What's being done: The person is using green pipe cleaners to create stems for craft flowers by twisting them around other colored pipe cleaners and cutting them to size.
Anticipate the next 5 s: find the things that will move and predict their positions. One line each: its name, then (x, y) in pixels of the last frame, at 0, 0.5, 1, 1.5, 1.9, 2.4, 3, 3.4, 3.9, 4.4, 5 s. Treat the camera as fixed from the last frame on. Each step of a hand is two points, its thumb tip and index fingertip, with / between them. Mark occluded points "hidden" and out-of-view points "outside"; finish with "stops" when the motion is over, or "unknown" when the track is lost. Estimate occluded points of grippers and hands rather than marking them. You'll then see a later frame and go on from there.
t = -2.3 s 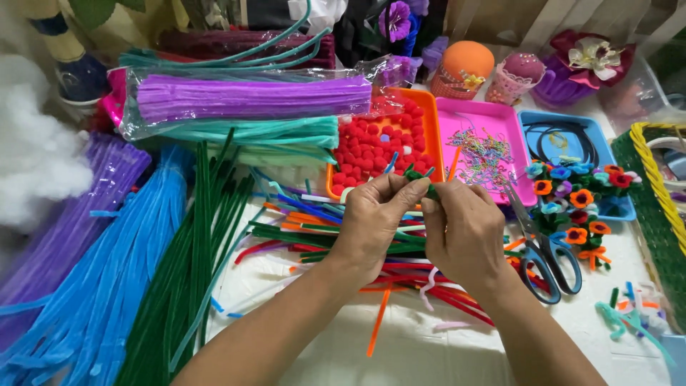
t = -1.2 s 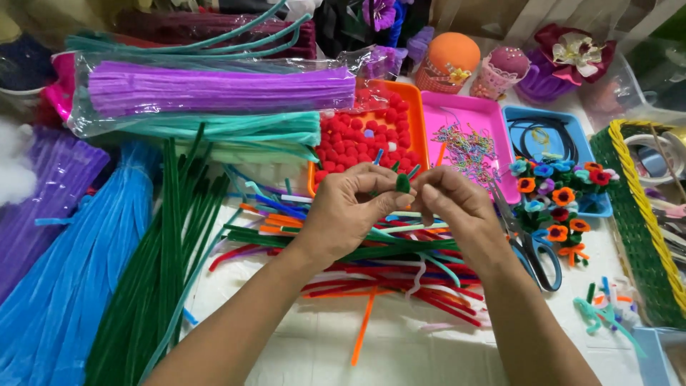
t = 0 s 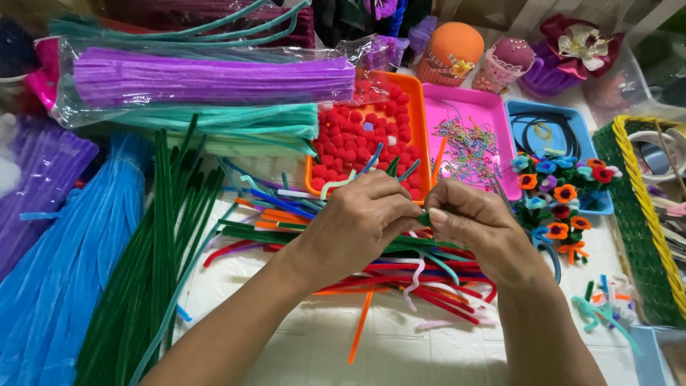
small folded green pipe cleaner leaf: (424, 219) (425, 188) (418, 182) (412, 189) (414, 193) (414, 193) hidden hidden hidden hidden hidden
short dark green pipe cleaner: (392, 167) (392, 167) (392, 167) (391, 165) (398, 159) (377, 152) (409, 161) (411, 188) (402, 181) stops
left hand: (418, 219)/(418, 214) (411, 199)/(411, 167) (397, 207)/(396, 188) (383, 190)/(390, 183) (382, 178)/(387, 152) (362, 165)/(369, 154) (381, 188)/(385, 197) (390, 194)/(398, 194) (396, 177)/(396, 176) (395, 185)/(394, 185) (405, 184)/(394, 172)
right hand: (438, 207)/(430, 220) (439, 184)/(434, 192) (426, 182)/(427, 182) (421, 184)/(422, 182) (433, 167)/(426, 149) (402, 169)/(394, 156) (433, 166)/(414, 156) (420, 170)/(397, 171) (417, 169)/(397, 162) (424, 164)/(404, 156) (420, 163)/(399, 153)

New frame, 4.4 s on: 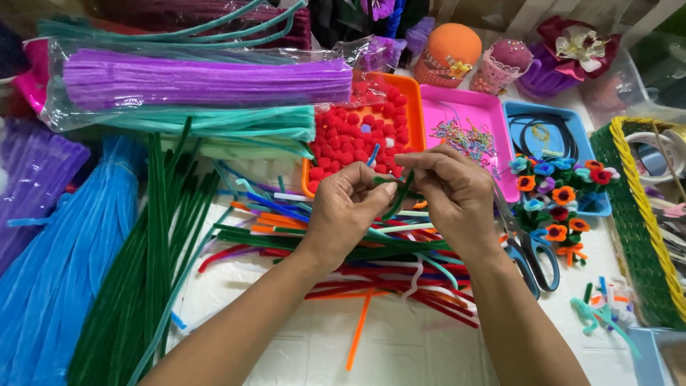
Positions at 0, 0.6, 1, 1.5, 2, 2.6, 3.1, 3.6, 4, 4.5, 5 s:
short dark green pipe cleaner: (403, 188) (402, 186) (400, 186) (382, 176) (386, 177) (396, 177) (390, 180) (408, 191) (420, 194) (427, 191) (413, 199)
left hand: (392, 188)/(391, 188) (402, 187)/(391, 175) (399, 190)/(392, 178) (382, 173)/(376, 162) (390, 178)/(393, 158) (391, 195)/(403, 169) (393, 195)/(404, 184) (385, 190)/(399, 156) (403, 193)/(407, 177) (401, 189)/(411, 189) (399, 183)/(393, 218)
right hand: (421, 167)/(401, 159) (417, 166)/(396, 156) (416, 171)/(400, 148) (400, 193)/(399, 188) (397, 185)/(395, 186) (398, 180)/(401, 183) (396, 181)/(393, 178) (416, 171)/(411, 178) (422, 169)/(418, 171) (425, 168)/(420, 169) (413, 176)/(408, 182)

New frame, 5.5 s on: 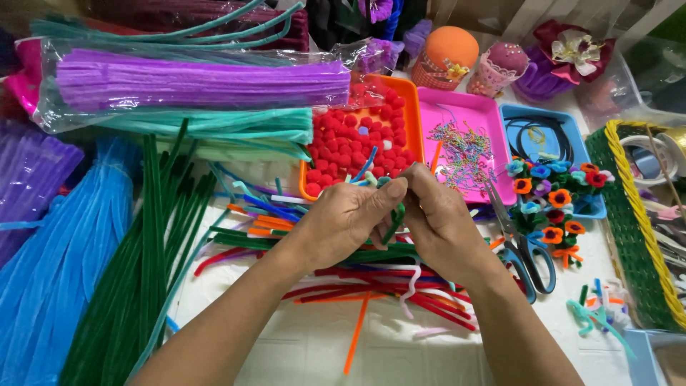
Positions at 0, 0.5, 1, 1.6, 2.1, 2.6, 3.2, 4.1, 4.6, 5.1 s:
short dark green pipe cleaner: (398, 216) (395, 226) (397, 229) (401, 211) (405, 201) (405, 206) (403, 201) (386, 207) (391, 207) (391, 226)
left hand: (400, 184)/(389, 239) (400, 216)/(398, 230) (400, 222)/(405, 229) (400, 220)/(396, 218) (400, 217)/(395, 215) (406, 222)/(404, 210) (405, 210)/(406, 208) (384, 225)/(388, 221) (382, 220)/(388, 225) (377, 238)/(378, 247)
right hand: (393, 199)/(383, 205) (401, 196)/(398, 201) (399, 199)/(394, 204) (409, 185)/(404, 192) (413, 180)/(407, 189) (410, 185)/(408, 192) (414, 182)/(411, 191) (398, 202)/(388, 201) (393, 212)/(391, 216) (390, 235)/(383, 233)

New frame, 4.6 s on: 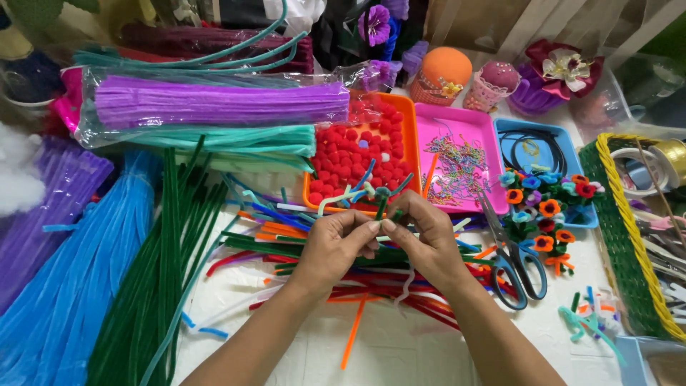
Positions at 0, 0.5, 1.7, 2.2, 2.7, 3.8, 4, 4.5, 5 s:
short dark green pipe cleaner: (386, 213) (385, 230) (383, 218) (400, 210) (390, 223) (383, 224) stops
left hand: (378, 225)/(384, 230) (374, 241)/(374, 249) (377, 238)/(378, 243) (352, 211)/(367, 207) (380, 244)/(380, 212) (382, 243)/(375, 217) (376, 242)/(378, 199) (376, 238)/(383, 211) (378, 233)/(385, 222)
right hand: (387, 217)/(386, 221) (383, 238)/(376, 235) (383, 229)/(400, 240) (404, 224)/(398, 234) (395, 228)/(396, 237) (392, 229)/(391, 235) (387, 231)/(387, 236) (390, 227)/(387, 235) (389, 226)/(392, 240)

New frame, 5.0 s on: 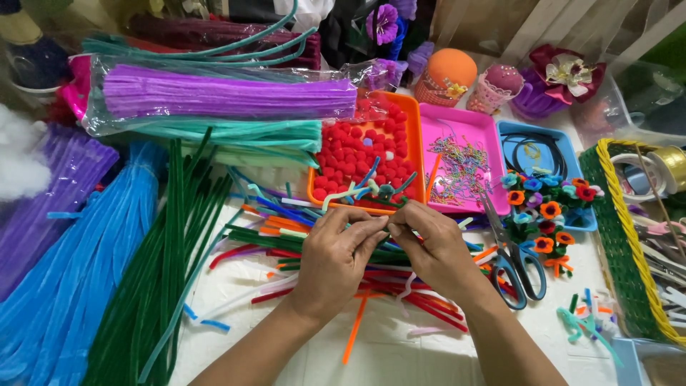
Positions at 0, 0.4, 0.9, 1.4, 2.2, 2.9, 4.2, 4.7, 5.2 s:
short dark green pipe cleaner: (386, 225) (384, 224) (376, 228) (377, 225) (381, 232) (372, 224) (369, 216) (382, 231) (381, 234)
left hand: (383, 230)/(390, 219) (376, 226)/(376, 226) (370, 220)/(369, 222) (379, 231)/(377, 219) (382, 225)/(386, 210) (369, 215)/(376, 205) (379, 222)/(383, 216) (388, 242)/(395, 237) (380, 242)/(388, 236)
right hand: (394, 223)/(396, 237) (390, 224)/(398, 237) (382, 224)/(369, 238) (386, 227)/(377, 240) (391, 224)/(381, 240) (378, 227)/(360, 240) (378, 227)/(361, 234) (385, 235)/(377, 224) (388, 233)/(391, 243)

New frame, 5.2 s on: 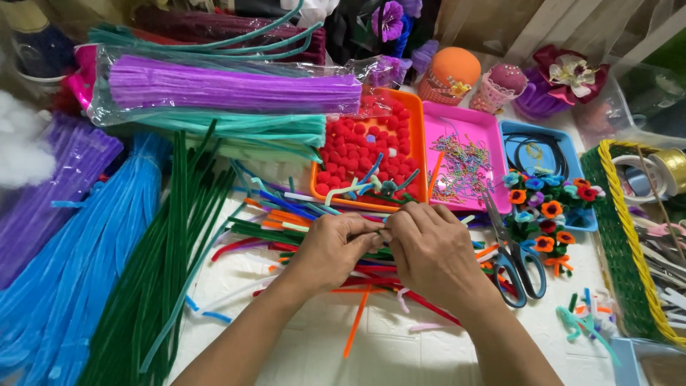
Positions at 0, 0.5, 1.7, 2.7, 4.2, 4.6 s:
short dark green pipe cleaner: (384, 229) (388, 238) (379, 212) (384, 231) (379, 212) (378, 213)
left hand: (383, 238)/(390, 232) (386, 239)/(389, 245) (390, 226)/(393, 214) (392, 227)/(394, 222) (375, 214)/(373, 208) (375, 212)/(373, 207)
right hand: (391, 229)/(395, 238) (401, 235)/(401, 248) (392, 230)/(375, 224) (391, 231)/(383, 238) (390, 225)/(376, 198) (396, 221)/(382, 206)

